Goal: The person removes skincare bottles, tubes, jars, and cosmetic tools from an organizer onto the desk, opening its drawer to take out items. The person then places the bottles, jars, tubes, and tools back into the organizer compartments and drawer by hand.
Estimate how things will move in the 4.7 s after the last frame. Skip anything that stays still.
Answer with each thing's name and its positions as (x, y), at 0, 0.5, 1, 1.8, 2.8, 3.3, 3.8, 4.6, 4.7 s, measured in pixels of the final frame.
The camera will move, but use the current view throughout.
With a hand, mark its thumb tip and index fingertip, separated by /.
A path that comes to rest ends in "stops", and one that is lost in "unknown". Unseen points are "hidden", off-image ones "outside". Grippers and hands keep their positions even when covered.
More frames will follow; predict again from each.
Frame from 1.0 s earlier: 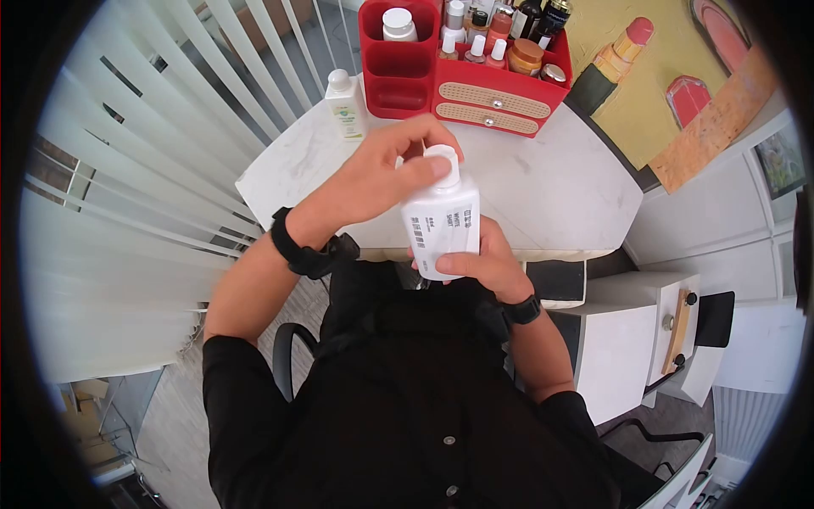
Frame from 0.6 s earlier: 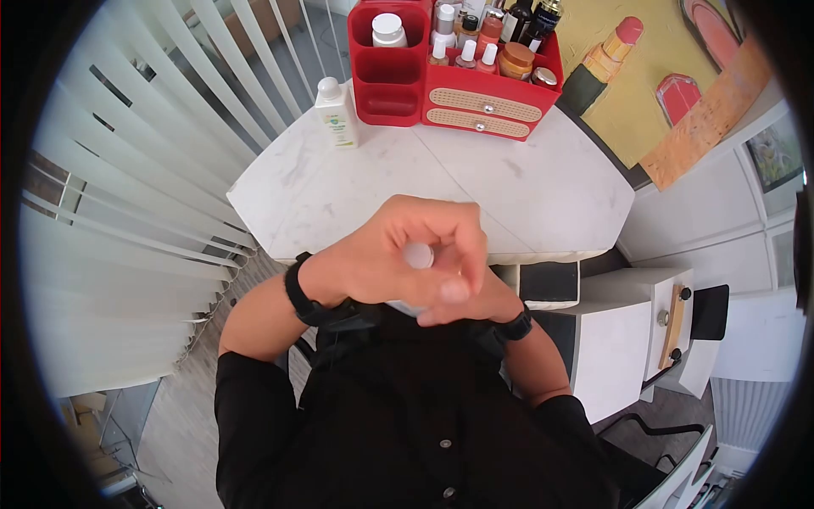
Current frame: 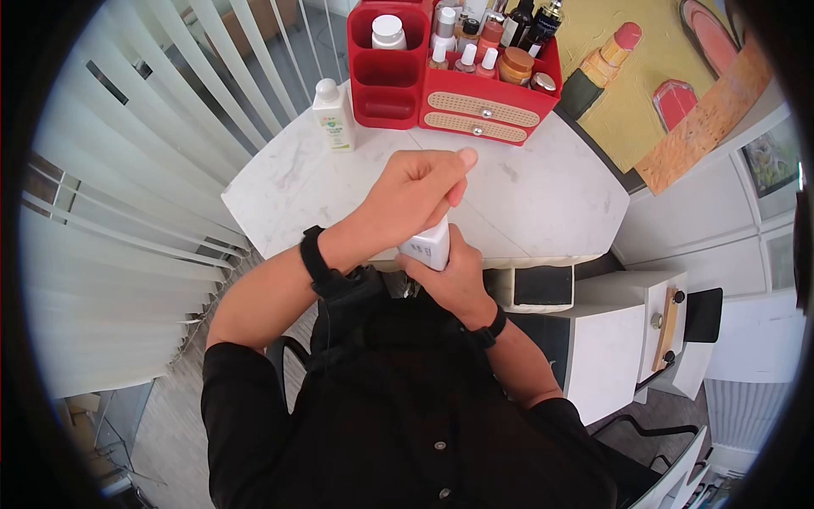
white bottle with black text: (427, 244) (474, 201) (468, 201) (464, 196) (473, 219) (469, 211) (459, 207) stops
white screw cap: (461, 196) (483, 160) (459, 176) (457, 179) (437, 189) (462, 187) (458, 169) (466, 161) (471, 169)
left hand: (467, 150)/(445, 206) (474, 165)/(478, 145) (463, 200)/(469, 169) (480, 196)/(469, 164) (439, 199)/(455, 181) (478, 200)/(460, 176) (473, 185)/(470, 167) (480, 168)/(483, 142) (489, 155)/(484, 131)
right hand: (401, 259)/(425, 233) (444, 213)/(466, 197) (443, 210)/(460, 189) (442, 213)/(458, 192) (450, 219)/(469, 191) (445, 220)/(462, 195) stops

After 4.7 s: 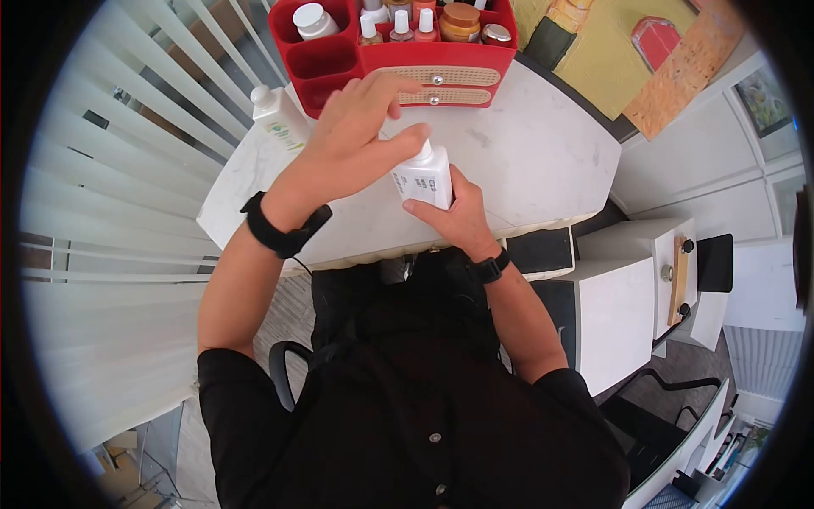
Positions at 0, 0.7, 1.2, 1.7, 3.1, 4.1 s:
white bottle with black text: (425, 179) (430, 191) (418, 190) (297, 63) (314, 64) (314, 64)
white screw cap: (418, 148) (408, 152) (402, 154) (259, 21) (299, 59) (299, 59)
white bottle with green label: (280, 121) (280, 121) (280, 121) (280, 121) (280, 121) outside
left hand: (426, 130)/(417, 103) (425, 140)/(411, 135) (413, 161)/(400, 149) (276, 14)/(264, 22) (278, 128)/(249, 99) outside
right hand: (408, 204)/(423, 176) (409, 209)/(421, 182) (414, 218)/(408, 177) (419, 192)/(413, 175) (418, 191)/(410, 183) unknown

